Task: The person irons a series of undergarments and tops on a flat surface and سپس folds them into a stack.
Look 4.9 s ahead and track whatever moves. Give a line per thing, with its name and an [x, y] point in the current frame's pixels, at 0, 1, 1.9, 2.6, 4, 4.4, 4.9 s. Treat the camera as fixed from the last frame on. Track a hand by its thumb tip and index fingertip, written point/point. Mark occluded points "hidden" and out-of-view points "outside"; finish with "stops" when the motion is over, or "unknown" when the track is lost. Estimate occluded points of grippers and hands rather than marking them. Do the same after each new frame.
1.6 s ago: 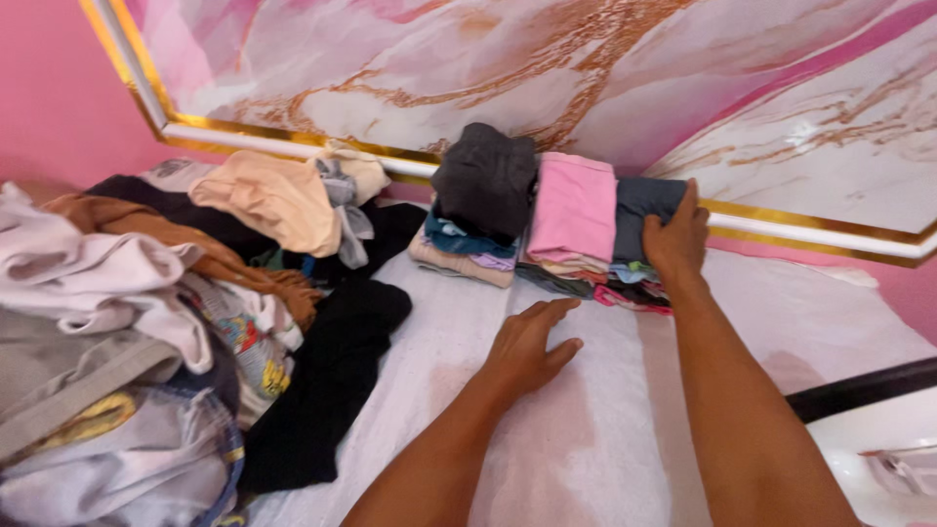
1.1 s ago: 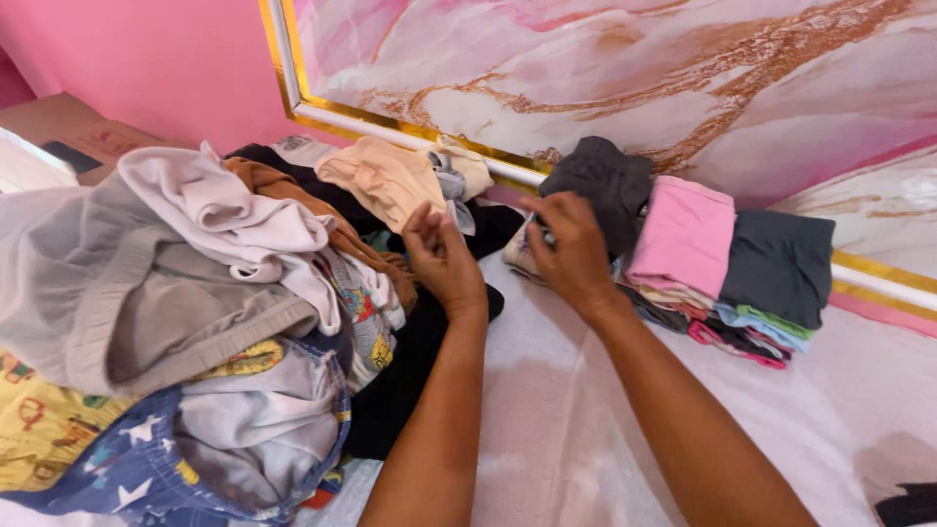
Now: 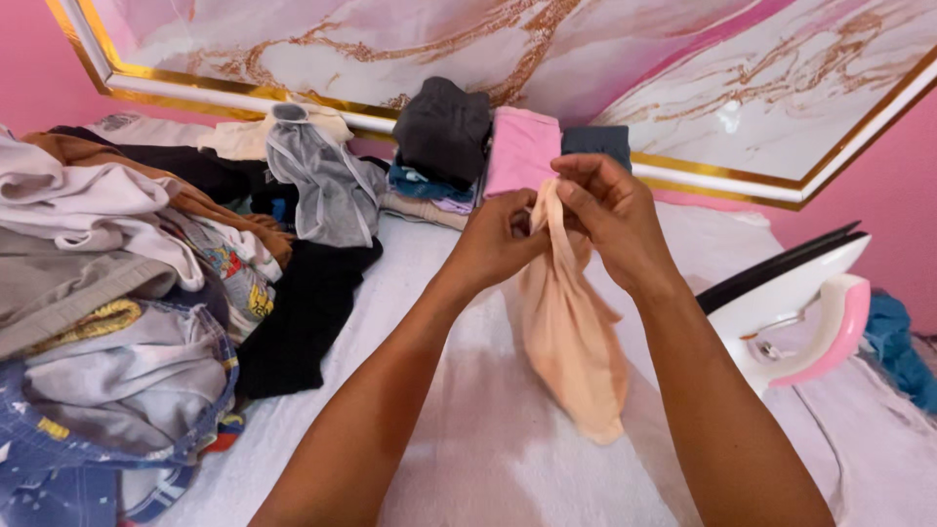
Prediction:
peach underwear: [568, 322] [549, 319] [700, 269] [581, 379] [570, 391] [548, 380] [558, 408]
white and pink iron: [783, 315] [783, 315] [783, 315] [783, 315] [520, 296] [488, 282] [510, 314]
left hand: [565, 233]/[561, 209] [489, 191]/[471, 206] [527, 203]/[523, 200] [452, 298]/[438, 286] [423, 275]/[405, 258] [410, 286]/[397, 269] [404, 278]/[392, 271]
right hand: [567, 187]/[559, 171] [687, 271]/[685, 294] [840, 374]/[846, 359] [797, 390]/[825, 381] [520, 270]/[515, 256] [490, 249]/[485, 235] [516, 287]/[507, 267]

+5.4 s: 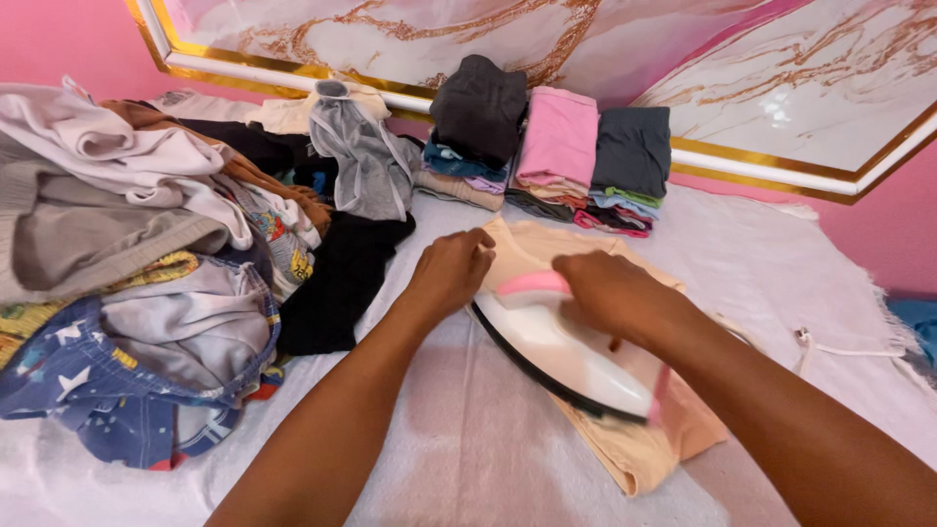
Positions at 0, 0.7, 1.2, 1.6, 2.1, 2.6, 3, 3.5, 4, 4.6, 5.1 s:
peach underwear: [615, 425] [624, 336] stops
white and pink iron: [571, 344] [591, 271] [618, 264] [681, 333] [689, 284] [713, 405] [661, 424] [662, 428] [729, 380] [717, 358] [626, 348]
left hand: [489, 255]/[487, 245] [533, 282]/[510, 244] [537, 285]/[506, 242] [555, 291]/[535, 244] [587, 337]/[566, 284] [568, 310]/[566, 289] [562, 302]/[565, 286] [561, 308]/[564, 290] [615, 404]/[594, 323] [568, 295]/[553, 258] [553, 281]/[544, 256]
right hand: [568, 306]/[562, 283] [598, 233]/[588, 212] [617, 226]/[616, 210] [685, 298]/[681, 280] [706, 254]/[701, 224] [712, 376]/[711, 354] [657, 390]/[653, 357] [664, 402]/[666, 374] [740, 343]/[745, 327] [725, 330]/[725, 311] [633, 319]/[619, 294]

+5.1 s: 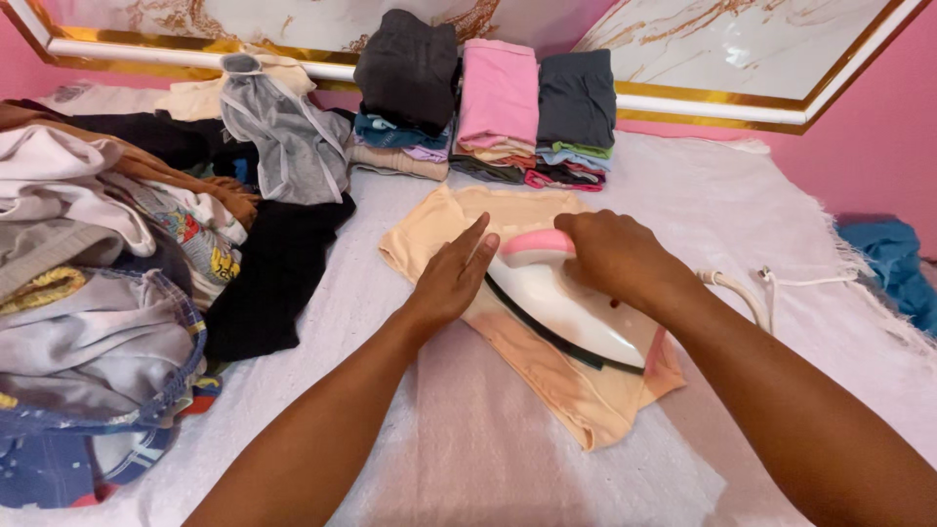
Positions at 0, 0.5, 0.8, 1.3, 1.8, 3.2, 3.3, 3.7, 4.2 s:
white and pink iron: [568, 300] [602, 238] [584, 254] [488, 219] [512, 215] [612, 369] [607, 367] [664, 290] [650, 243]
left hand: [491, 239]/[483, 214] [512, 281]/[488, 234] [477, 255]/[448, 215] [416, 195]/[394, 175] [483, 244]/[446, 195] [499, 273]/[490, 238] [499, 278]/[490, 244] [582, 377]/[573, 305] [580, 380]/[570, 307]
right hand: [576, 268]/[561, 244] [617, 187]/[613, 174] [598, 224]/[580, 204] [485, 189]/[475, 171] [523, 175]/[513, 156] [627, 339]/[611, 312] [622, 342]/[604, 303] [676, 254]/[678, 237] [664, 209]/[650, 172]

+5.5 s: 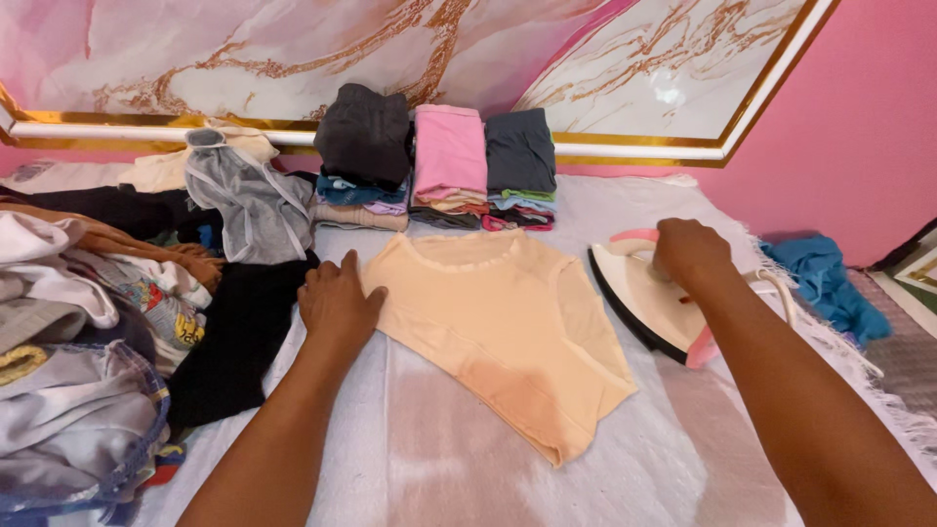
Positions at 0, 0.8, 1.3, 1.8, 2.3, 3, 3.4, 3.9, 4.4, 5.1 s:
peach underwear: [501, 325] [572, 307] [571, 240] [542, 312] [556, 345] [506, 339] [506, 339] [485, 334] [448, 364] [448, 364]
white and pink iron: [651, 296] [726, 319] [726, 319] [726, 319] [726, 319] [595, 350] [605, 302] [528, 276] [476, 269] [423, 301]
left hand: [382, 295]/[349, 257] [510, 305]/[504, 286] [445, 135]/[442, 124] [416, 351]/[424, 340] [480, 417]/[483, 384] [532, 412]/[536, 404] [463, 324]/[464, 309] [372, 285]/[365, 262] [381, 302]/[347, 244] [368, 319]/[344, 279]
right hand: [670, 265]/[665, 248] [622, 152]/[624, 148] [715, 128]/[715, 124] [650, 377]/[639, 358] [688, 272]/[694, 230] [602, 311]/[598, 280] [610, 277]/[603, 254] [541, 254]/[531, 233] [500, 240]/[485, 214] [449, 266]/[434, 238]

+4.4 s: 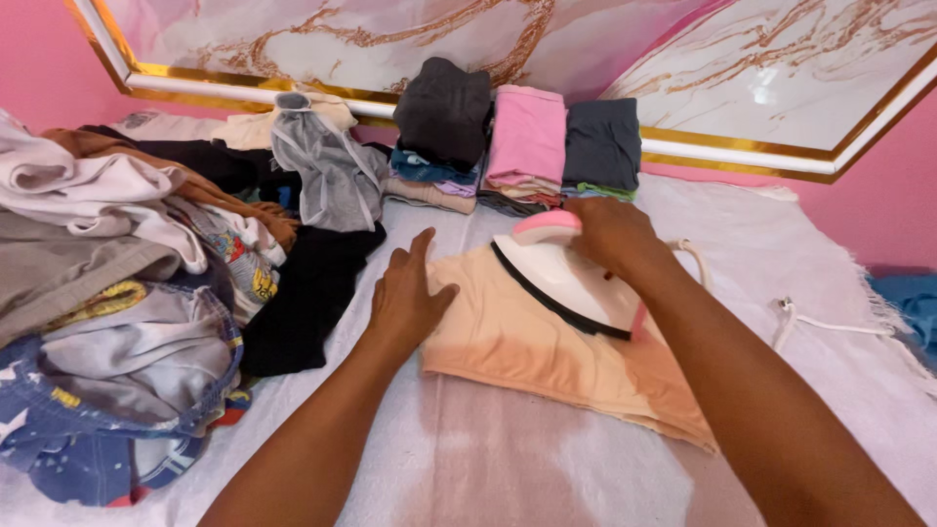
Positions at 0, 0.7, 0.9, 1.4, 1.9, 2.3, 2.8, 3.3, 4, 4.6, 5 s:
peach underwear: [542, 344] [542, 344] [542, 344] [542, 344] [542, 344] [494, 314] [521, 337] [589, 334] stops
white and pink iron: [565, 275] [513, 303] [538, 329] [475, 312] [464, 355] [512, 414] [647, 406] [704, 432] [654, 419] [571, 278] [619, 274]
left hand: [450, 291]/[426, 228] [435, 306]/[418, 263] [424, 304]/[408, 273] [431, 358]/[412, 305] [415, 365]/[399, 326] [408, 366]/[395, 332] [409, 363]/[401, 336] [504, 412]/[505, 399] [510, 411]/[504, 401] [542, 384]/[533, 371] [551, 341]/[537, 289]
right hand: [581, 244]/[568, 214] [526, 265]/[515, 234] [558, 292]/[541, 263] [495, 270]/[483, 246] [509, 310]/[493, 287] [545, 358]/[524, 329] [651, 357]/[640, 331] [699, 385]/[684, 357] [640, 364]/[620, 336] [579, 232]/[562, 211] [638, 232]/[621, 211]

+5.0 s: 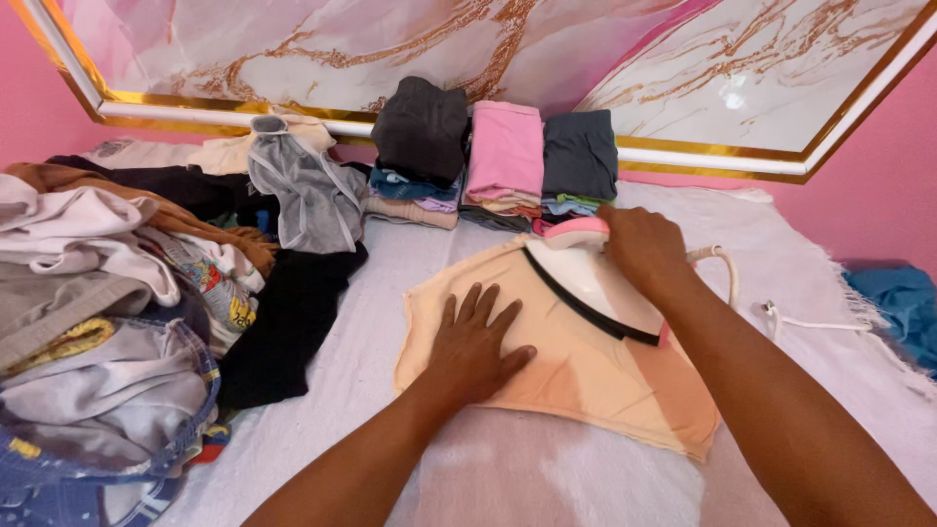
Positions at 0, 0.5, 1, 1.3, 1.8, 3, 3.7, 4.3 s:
white and pink iron: [591, 281] [589, 263] [611, 307] [651, 328] [641, 366] [512, 315] [502, 367] [498, 329]
left hand: [533, 351]/[517, 301] [533, 353]/[520, 302] [535, 352]/[519, 302] [537, 352]/[522, 302] [521, 335]/[521, 303] [409, 354]/[393, 310] [387, 349]/[380, 317] [410, 384]/[398, 348]
right hand: [613, 239]/[595, 220] [607, 227]/[594, 209] [616, 273]/[602, 236] [671, 290]/[670, 266] [655, 340]/[642, 315] [522, 278]/[517, 254] [514, 334]/[494, 304] [516, 294]/[503, 271]

